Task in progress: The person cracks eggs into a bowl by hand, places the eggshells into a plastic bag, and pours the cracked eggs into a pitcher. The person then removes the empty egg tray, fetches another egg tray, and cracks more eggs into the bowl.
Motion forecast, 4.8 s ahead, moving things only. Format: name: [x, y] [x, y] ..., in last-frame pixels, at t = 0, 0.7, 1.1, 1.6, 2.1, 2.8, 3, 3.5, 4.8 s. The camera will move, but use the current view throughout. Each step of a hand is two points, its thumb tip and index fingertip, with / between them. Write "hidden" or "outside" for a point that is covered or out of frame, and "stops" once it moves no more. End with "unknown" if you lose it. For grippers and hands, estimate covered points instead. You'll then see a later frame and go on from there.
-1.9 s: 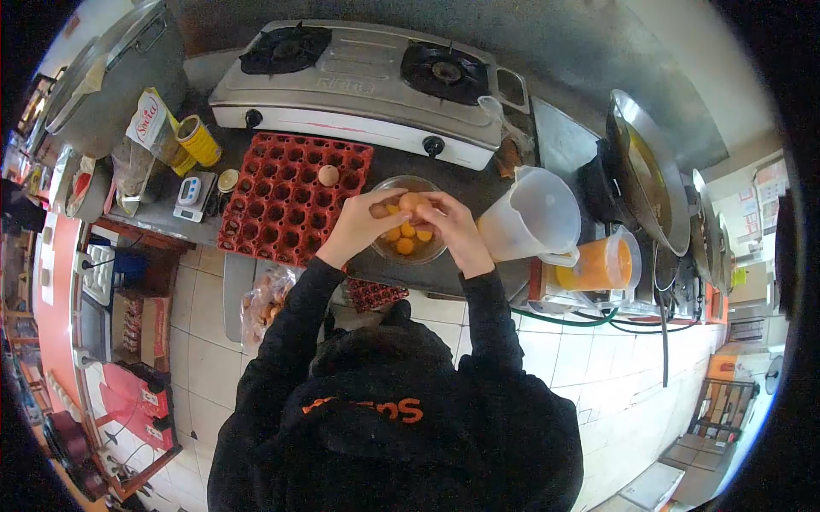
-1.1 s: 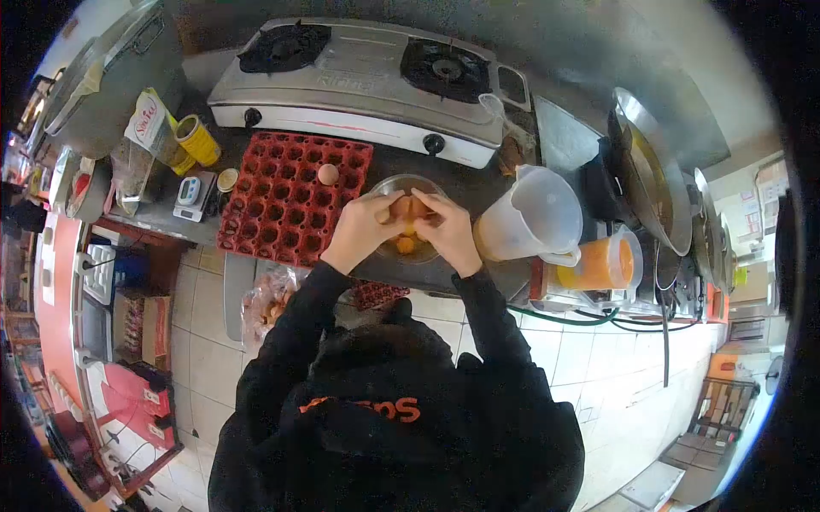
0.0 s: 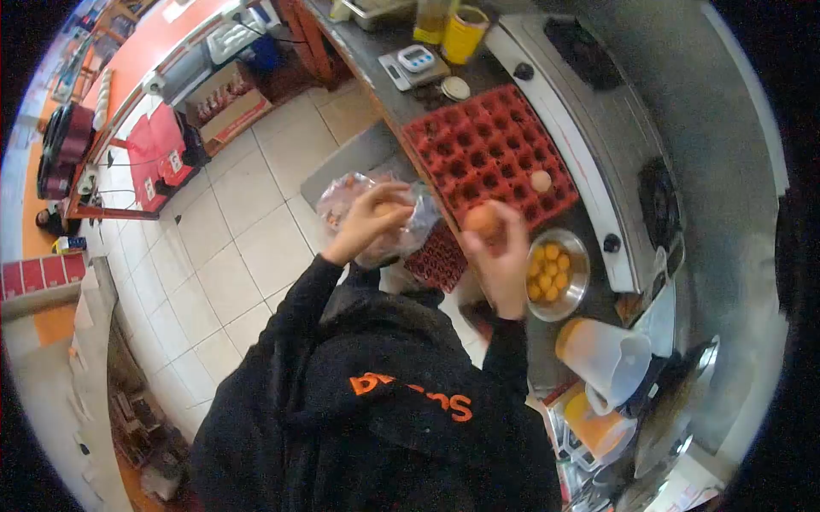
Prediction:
steel bowl: [555, 274] [555, 274] [555, 274] [557, 276] [572, 326] [638, 433] [643, 427] [651, 424] [659, 412]
brown egg: [387, 207] [345, 200] [423, 195] [481, 220] [482, 214] [480, 208] [475, 204] stops
left hand: [408, 213]/[408, 188] [345, 180]/[355, 176] [421, 165]/[439, 170] [493, 194]/[502, 202] [494, 187]/[503, 196] [490, 182]/[500, 189] [486, 178]/[496, 185] stops
right hand: [470, 237]/[491, 207] [468, 231]/[475, 217] [555, 332]/[570, 336] [563, 303]/[557, 308] [577, 355]/[573, 358] [635, 459]/[628, 462] [642, 453]/[637, 457] [659, 445]/[654, 449] [639, 444]/[640, 442]

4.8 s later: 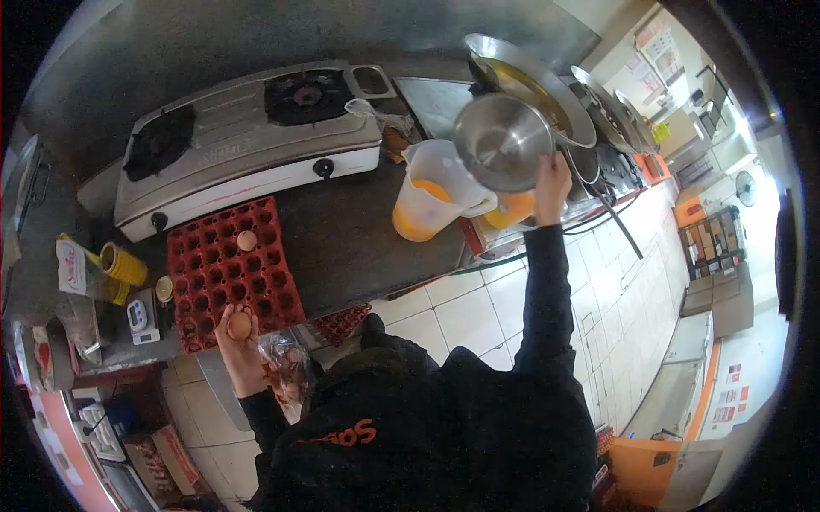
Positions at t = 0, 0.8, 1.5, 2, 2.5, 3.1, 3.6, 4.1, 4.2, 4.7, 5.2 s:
steel bowl: [504, 142] [330, 249] [325, 244] stops
brown egg: [240, 325] [227, 354] [230, 376] [231, 373] [229, 361] [229, 366] [230, 358] [229, 362] [229, 368] [219, 426] [217, 437]
pale egg with a small hole: [246, 241] [246, 241] [248, 240] [232, 234] [237, 227] [239, 235] [296, 206] [325, 224] [320, 231] [262, 378] hidden
left hand: [222, 317]/[230, 304] [211, 355]/[221, 338] [216, 376]/[221, 362] [216, 372]/[221, 358] [216, 360]/[222, 344] [217, 366]/[222, 350] [218, 359]/[225, 345] [216, 365]/[221, 348] [217, 370]/[222, 352] [208, 432]/[208, 414] [206, 440]/[206, 424]
right hand: [543, 161]/[542, 158] [367, 252]/[365, 256] [252, 251]/[245, 227] [239, 247]/[224, 217] [245, 240]/[223, 204] [231, 260]/[218, 200] [282, 235]/[271, 173] [334, 234]/[320, 210] [324, 243]/[315, 216] [267, 390]/[254, 371] [283, 346]/[284, 349]

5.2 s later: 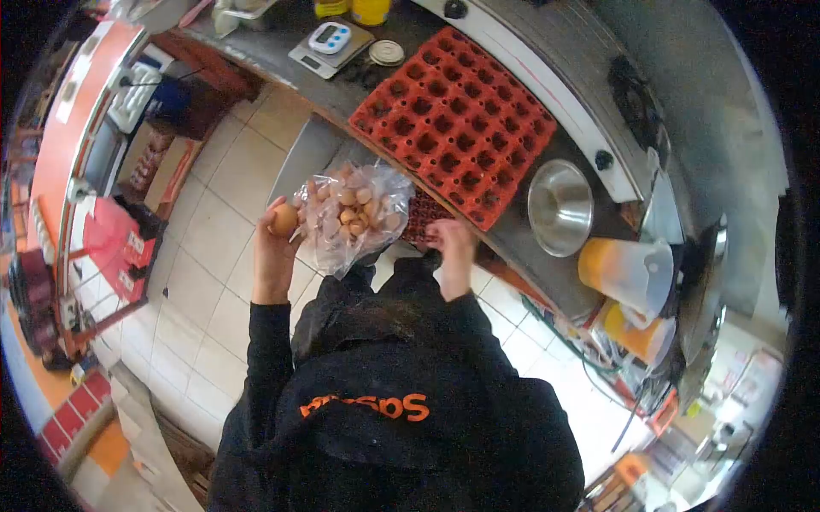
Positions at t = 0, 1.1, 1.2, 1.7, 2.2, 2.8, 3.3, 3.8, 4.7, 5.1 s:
red plastic egg tray: [454, 125] [404, 236] [423, 279] [446, 324] [436, 240] [424, 222] stops
clear plastic bag of eggshells: [351, 214] [351, 214] [351, 214] [351, 214] [351, 214] [351, 214] [351, 214] [333, 223] [343, 353] [343, 353]
brown egg: [283, 220] [260, 323] [259, 323] [277, 318] [285, 325] [292, 320] [290, 315] [236, 312] [353, 401] outside
left hand: [271, 213]/[285, 196] [249, 333]/[259, 313] [250, 331]/[260, 312] [270, 320]/[281, 306] [284, 317]/[289, 309] [291, 315]/[297, 307] [284, 314]/[296, 305] [224, 308]/[236, 299] [355, 414]/[365, 407] outside
right hand: [445, 223]/[436, 223] [455, 373]/[465, 359] [461, 398]/[472, 382] [471, 376]/[471, 365] [466, 269]/[464, 266] [422, 322]/[431, 322] [389, 254]/[404, 246] [407, 203]/[412, 199] [338, 453]/[339, 452] [268, 502]/[266, 498]

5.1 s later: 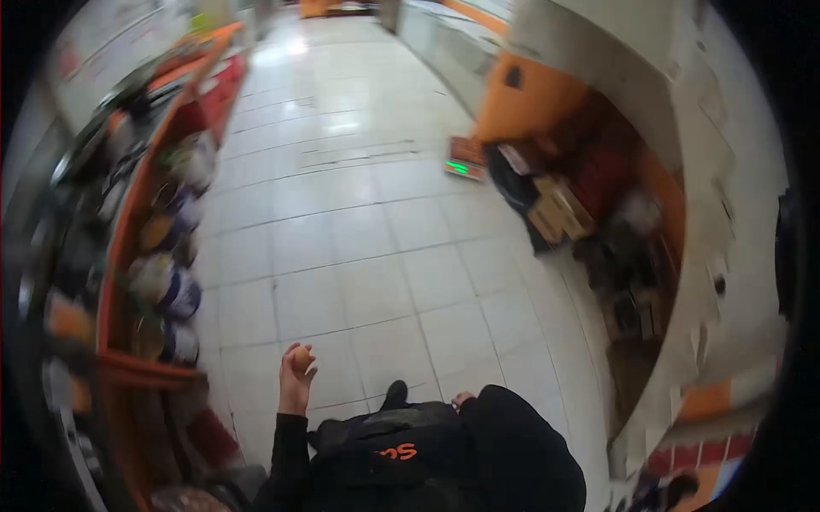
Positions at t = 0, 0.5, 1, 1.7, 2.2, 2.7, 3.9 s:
brown egg: [301, 360] [456, 224] [484, 136] [469, 120] [461, 129] [461, 131] [450, 89]
left hand: [291, 349]/[298, 343] [453, 212]/[456, 218] [484, 129]/[484, 136] [474, 120]/[469, 121] [464, 131]/[460, 127] [463, 133]/[458, 127] [456, 131]/[448, 132]
right hand: [452, 399]/[454, 399] [514, 316]/[512, 320] [532, 265]/[528, 271] [521, 145]/[519, 146] [488, 146]/[486, 147] [485, 147]/[484, 149] [482, 141]/[480, 145]

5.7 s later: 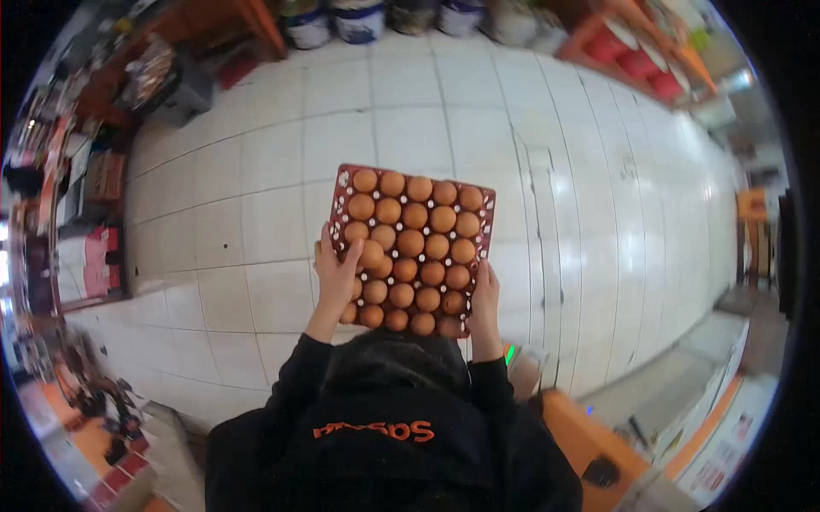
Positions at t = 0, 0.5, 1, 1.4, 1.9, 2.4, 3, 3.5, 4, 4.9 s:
red tray full of eggs: [410, 251] [425, 278] [419, 273] [422, 273] [411, 255] [409, 231] [412, 204] [415, 188] [415, 188] [404, 186]
brown egg: [370, 253] [370, 253] [370, 253] [370, 253] [370, 253] [370, 253] [370, 253] [370, 253] [370, 253] [391, 211]
brown egg: [448, 328] [448, 328] [448, 328] [448, 328] [448, 328] [448, 328] [448, 328] [448, 328] [448, 328] [479, 297]
left hand: [329, 222]/[301, 207] [367, 292]/[328, 288] [368, 296]/[325, 293] [373, 301]/[324, 294] [374, 279]/[326, 259] [377, 243]/[329, 211] [380, 206]/[337, 177] [378, 181]/[339, 154] [376, 181]/[339, 149] [405, 215]/[386, 197]
right hand: [460, 240]/[447, 239] [504, 255]/[488, 255] [497, 239]/[479, 242] [493, 248]/[474, 247] [485, 242]/[471, 230] [481, 245]/[470, 229] [483, 232]/[478, 215] [480, 221]/[480, 207] [459, 268]/[472, 254] [458, 285]/[465, 265]

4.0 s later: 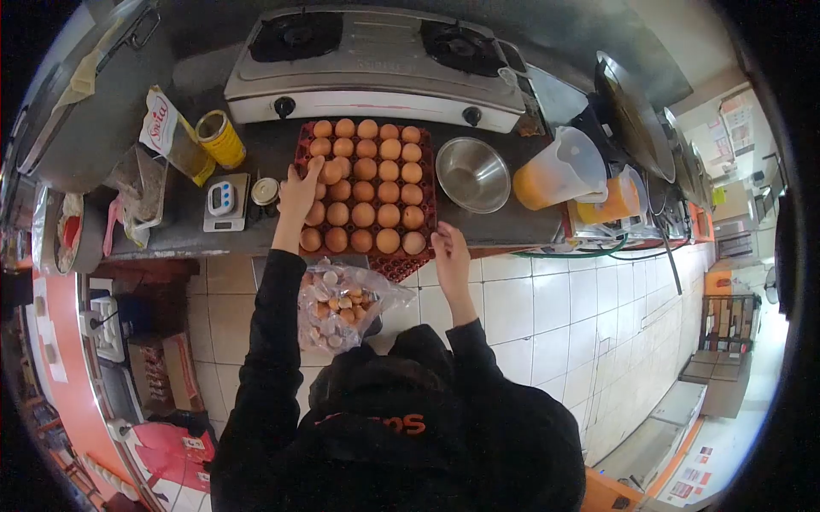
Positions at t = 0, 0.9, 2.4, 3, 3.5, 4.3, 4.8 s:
brown egg: [331, 172] [362, 152] [502, 161] [510, 156] [506, 158] [439, 239] [384, 300]
brown egg: [414, 242] [444, 218] [509, 148] [503, 156] [498, 158] [489, 160] [428, 216]
left hand: [319, 160]/[291, 163] [346, 166]/[326, 153] [470, 163]/[465, 157] [492, 167]/[474, 154] [487, 172]/[475, 155] [483, 175]/[466, 137] [378, 289]/[360, 282]
right hand: [431, 237]/[440, 221] [430, 235]/[428, 211] [500, 144]/[490, 147] [495, 166]/[482, 154] [488, 172]/[480, 154] [487, 177]/[475, 155] [426, 235]/[409, 208]

